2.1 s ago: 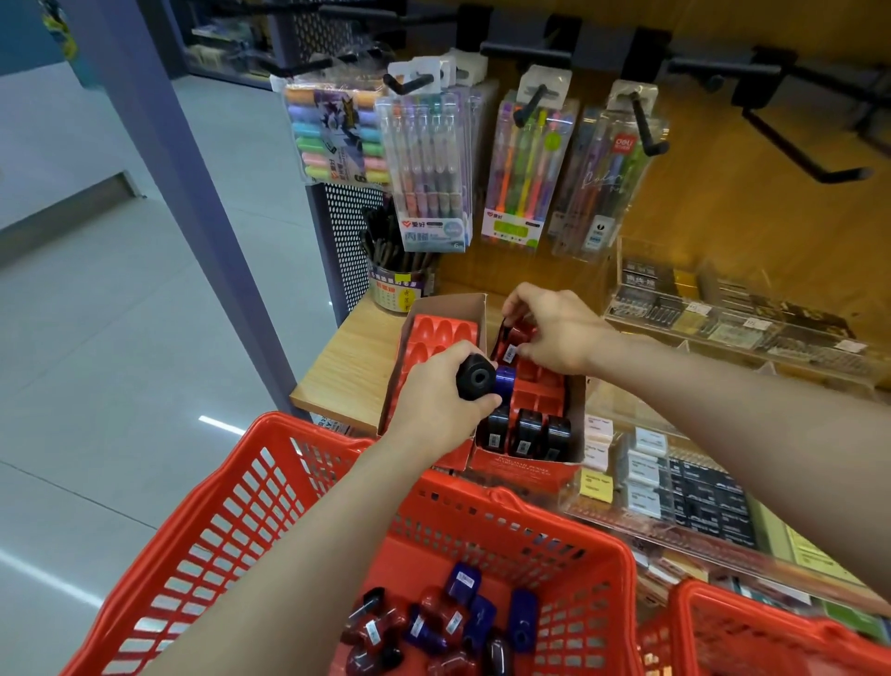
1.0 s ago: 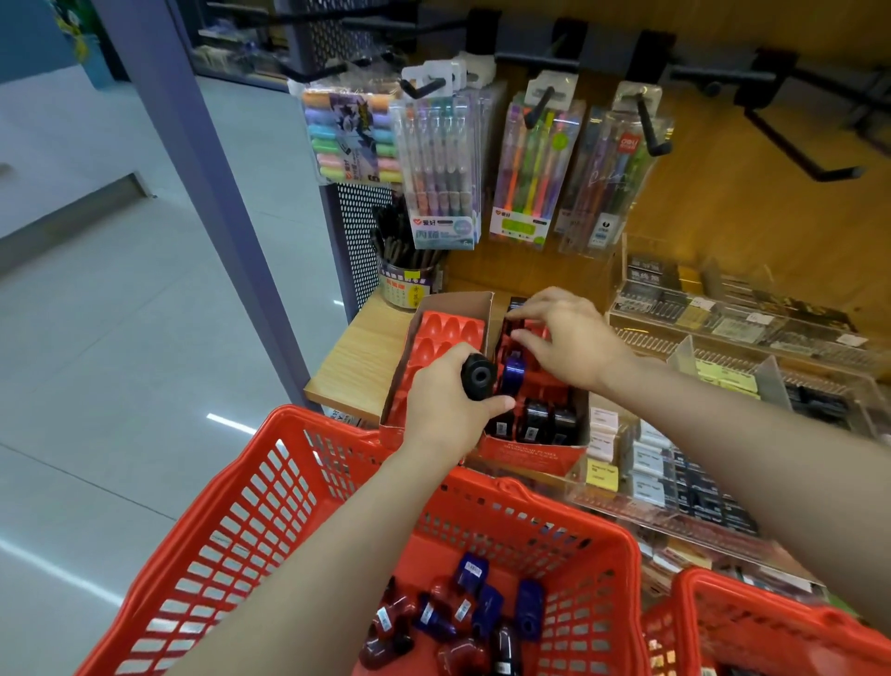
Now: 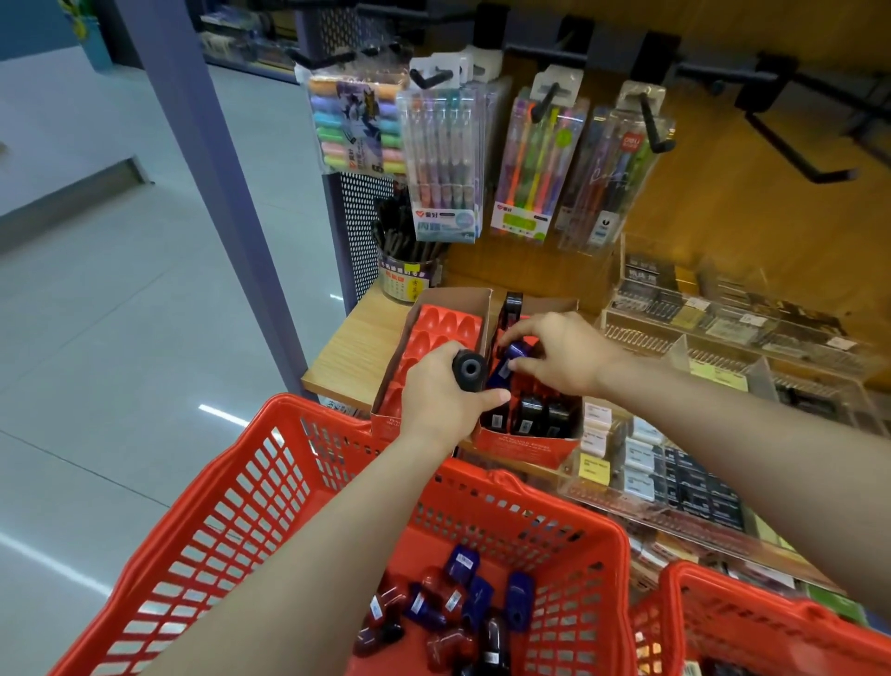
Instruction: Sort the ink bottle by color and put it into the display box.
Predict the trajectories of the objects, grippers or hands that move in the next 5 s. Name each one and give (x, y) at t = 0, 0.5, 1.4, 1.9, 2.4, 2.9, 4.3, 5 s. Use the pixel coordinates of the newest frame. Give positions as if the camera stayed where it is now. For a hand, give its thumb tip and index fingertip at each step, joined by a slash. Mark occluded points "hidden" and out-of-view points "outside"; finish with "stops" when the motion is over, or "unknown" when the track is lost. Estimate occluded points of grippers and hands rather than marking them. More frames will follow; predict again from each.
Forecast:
black flat ink bottle: (469, 369) (471, 370) (546, 329) (567, 291) (539, 305) (538, 313) stops
blue flat ink bottle: (476, 601) (476, 601) (476, 601) (476, 601) (476, 601) (476, 601) hidden (417, 547)
left hand: (511, 391)/(478, 373) (509, 390)/(481, 369) (530, 363)/(521, 335) (527, 382)/(516, 333) (508, 398)/(508, 347) (509, 398)/(509, 349) (415, 630)/(421, 615) (433, 562)/(429, 535)
right hand: (508, 361)/(495, 333) (507, 377)/(502, 343) (572, 318)/(559, 281) (566, 277)/(578, 257) (530, 296)/(542, 278) (530, 306)/(541, 286) (514, 611)/(499, 570) (464, 535)/(460, 549)

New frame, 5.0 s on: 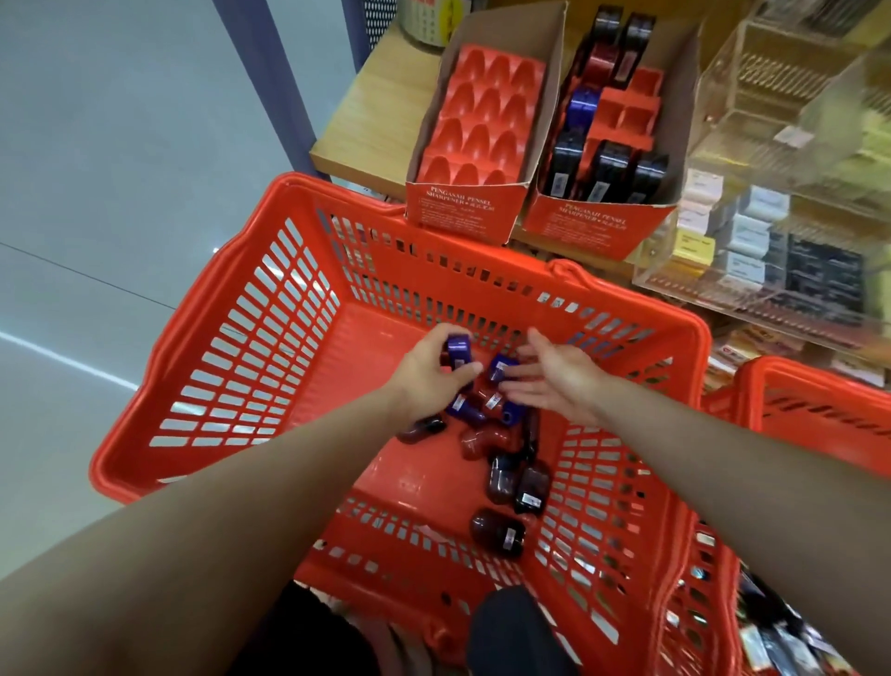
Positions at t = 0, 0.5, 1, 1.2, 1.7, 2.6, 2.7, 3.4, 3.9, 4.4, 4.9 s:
blue flat ink bottle: (458, 353) (413, 369) (432, 350) (366, 344) (382, 339) (428, 322) (443, 297) (567, 281) (587, 170) (625, 213) (555, 107)
blue flat ink bottle: (512, 411) (505, 414) (424, 359) (388, 336) (404, 335) (465, 335) (491, 308) (759, 232) (768, 191) (767, 246) (662, 80)
left hand: (477, 364)/(473, 339) (436, 373)/(432, 355) (456, 385)/(446, 355) (376, 370)/(373, 348) (393, 349)/(404, 318) (491, 312)/(477, 325) (520, 283)/(513, 291) (721, 188)/(731, 258) (784, 189)/(731, 129) (719, 277)/(699, 237) (586, 142)/(571, 115)
right hand: (510, 340)/(504, 355) (497, 430)/(515, 381) (490, 390)/(499, 396) (483, 404)/(488, 396) (510, 411)/(501, 398) (522, 349)/(506, 354) (550, 296)/(522, 295) (849, 164)/(822, 139) (760, 294)/(786, 181) (770, 250)/(760, 142) (664, 62)/(671, 22)

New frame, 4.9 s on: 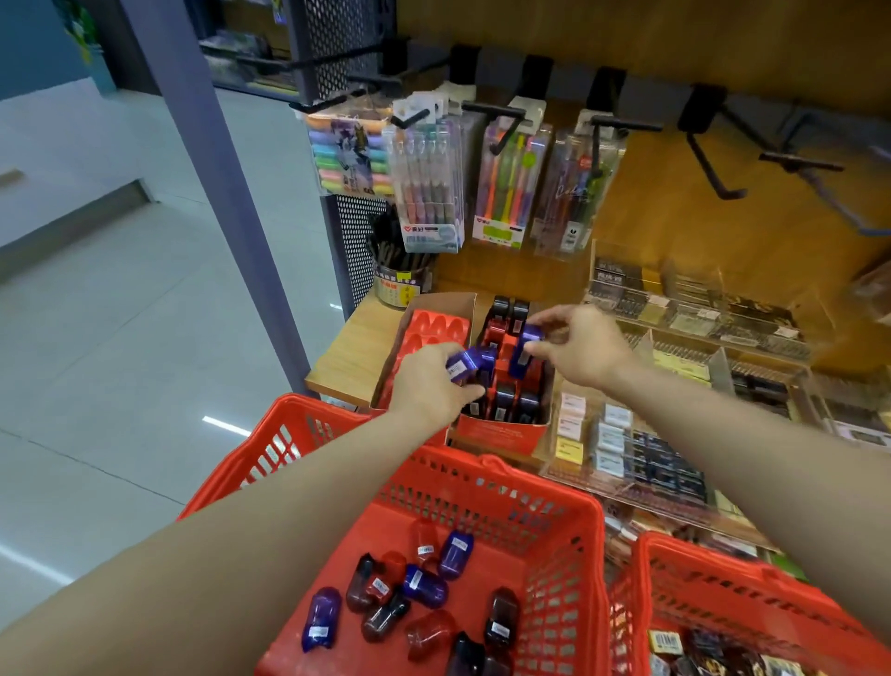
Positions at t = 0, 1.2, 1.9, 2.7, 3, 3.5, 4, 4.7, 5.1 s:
blue flat ink bottle: (464, 365) (517, 358) (535, 362) (532, 369) stops
blue flat ink bottle: (525, 351) hidden (509, 364) stops
black rounded ink bottle: (363, 581) (363, 581) (363, 581) (363, 581) (363, 581) (363, 581) (361, 589) (356, 599) (344, 543)
black rounded ink bottle: (386, 615) (386, 615) (386, 615) (386, 615) (386, 615) (386, 615) (386, 615) (380, 580) (375, 581)
black rounded ink bottle: (501, 616) (501, 616) (501, 616) (501, 616) (501, 616) (501, 616) (480, 608) (475, 597) (470, 582)
black rounded ink bottle: (465, 656) (465, 656) (465, 656) (465, 656) (465, 656) (465, 656) (465, 656) (468, 623) (469, 604)
left hand: (484, 386)/(472, 372) (526, 403)/(512, 340) (495, 432)/(522, 376) (457, 447)/(482, 386) (404, 504)/(421, 501) (325, 602)/(318, 561) (393, 632)/(377, 553) (366, 599)/(364, 563) (354, 545)/(362, 530)
right hand: (524, 343)/(527, 320) (514, 347)/(516, 321) (524, 365)/(532, 336) (522, 393)/(517, 383) (485, 500)/(476, 489) (493, 610)/(492, 593) (467, 629)/(476, 579) (449, 669)/(447, 614) (445, 605)/(471, 574)

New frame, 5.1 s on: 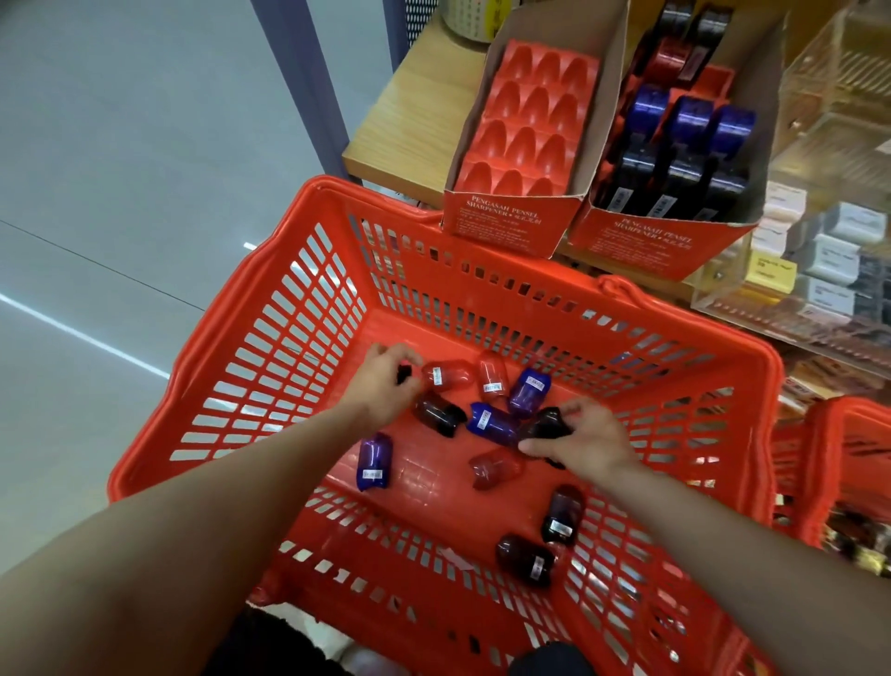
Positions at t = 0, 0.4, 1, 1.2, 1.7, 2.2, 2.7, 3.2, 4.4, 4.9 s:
black rounded ink bottle: (402, 374) (413, 378) (431, 385) (445, 367) (523, 302) hidden (254, 45) hidden (363, 23) (375, 86)
black rounded ink bottle: (439, 414) (447, 428) (446, 411) (453, 390) (634, 328) hidden (370, 22) (411, 203) (468, 19) (417, 106)
black rounded ink bottle: (546, 424) (558, 411) (533, 440) (541, 417) (817, 318) outside outside outside outside (573, 49)
black rounded ink bottle: (546, 446) (544, 437) (532, 444) (528, 446) (769, 410) (888, 196) (577, 15) (518, 93) hidden (478, 134)
left hand: (414, 377)/(422, 362) (434, 431)/(453, 400) (476, 397)/(469, 383) (476, 404)/(479, 378) (747, 405)/(671, 306) (820, 307)/(709, 178) (542, 103)/outside (450, 248)/(445, 203) (614, 50)/(544, 11) (481, 138)/(439, 90)
right hand: (520, 446)/(551, 417) (549, 416)/(546, 419) (541, 452)/(546, 423) (514, 435)/(523, 420) (701, 482)/(725, 311) outside outside (496, 73)/(557, 8) outside (526, 39)/outside

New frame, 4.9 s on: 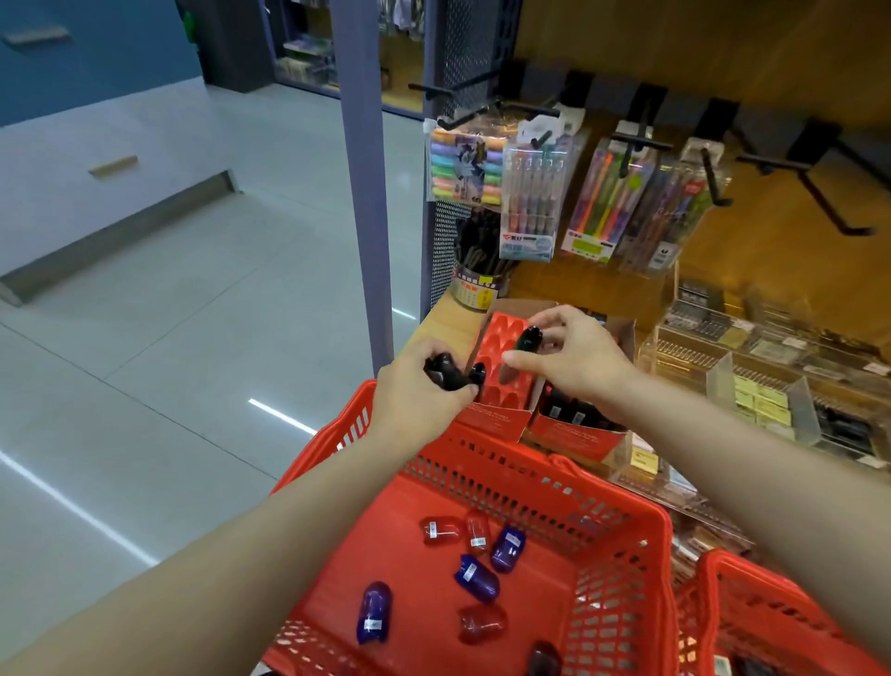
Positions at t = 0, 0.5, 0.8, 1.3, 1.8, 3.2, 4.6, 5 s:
black rounded ink bottle: (436, 368) (433, 403) (434, 400) (440, 381) (463, 372) (437, 394) (486, 358) (489, 356)
black rounded ink bottle: (452, 375) (449, 407) (449, 406) (467, 386) (503, 379) (519, 391) hidden (520, 392)
black rounded ink bottle: (521, 353) (499, 380) (495, 382) hidden hidden (498, 388) stops
left hand: (480, 386)/(461, 365) (470, 425)/(460, 404) (472, 425)/(460, 404) (497, 409)/(481, 368) (531, 391)/(498, 351) (450, 410)/(443, 346) (459, 443)/(484, 371) (453, 477)/(445, 428)
right hand: (500, 353)/(522, 329) (483, 395)/(503, 364) (482, 391)/(499, 362) (481, 331)/(488, 341) (509, 354)/(503, 348) (516, 398)/(516, 359) (477, 357)/(489, 334) (506, 430)/(505, 431)

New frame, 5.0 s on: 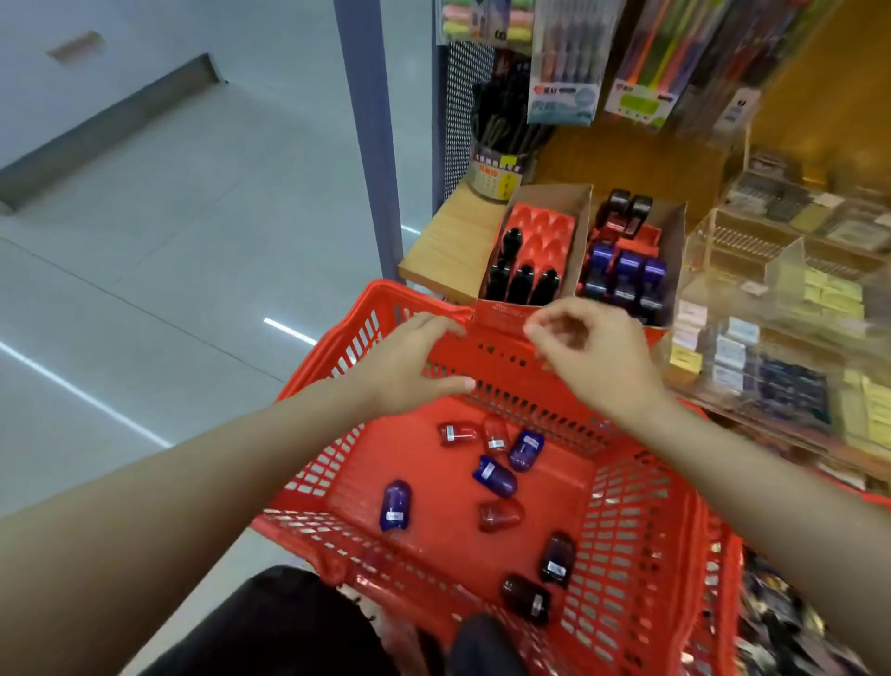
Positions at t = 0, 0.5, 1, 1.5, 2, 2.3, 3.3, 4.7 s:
black rounded ink bottle: (557, 559) (541, 551) (525, 543) (509, 535) (639, 461) (706, 401) (581, 238) (567, 223)
black rounded ink bottle: (525, 598) (525, 598) (514, 580) (511, 489) (684, 431) (763, 387) (562, 200) hidden
blue-purple rounded ink bottle: (395, 505) (395, 505) (436, 496) (449, 441) (498, 385) (519, 372) (459, 259) (506, 245)
left hand: (470, 379)/(461, 329) (431, 511)/(424, 461) (439, 519)/(431, 471) (477, 443)/(473, 428) (597, 379)/(566, 358) (620, 365)/(587, 332) (509, 266)/(472, 253) (555, 207)/(548, 225)
right hand: (530, 326)/(529, 327) (538, 596)/(531, 552) (525, 594)/(510, 561) (496, 513)/(505, 518) (604, 415)/(610, 371) (678, 332)/(683, 292) (543, 221)/(557, 190) (585, 180)/(562, 187)

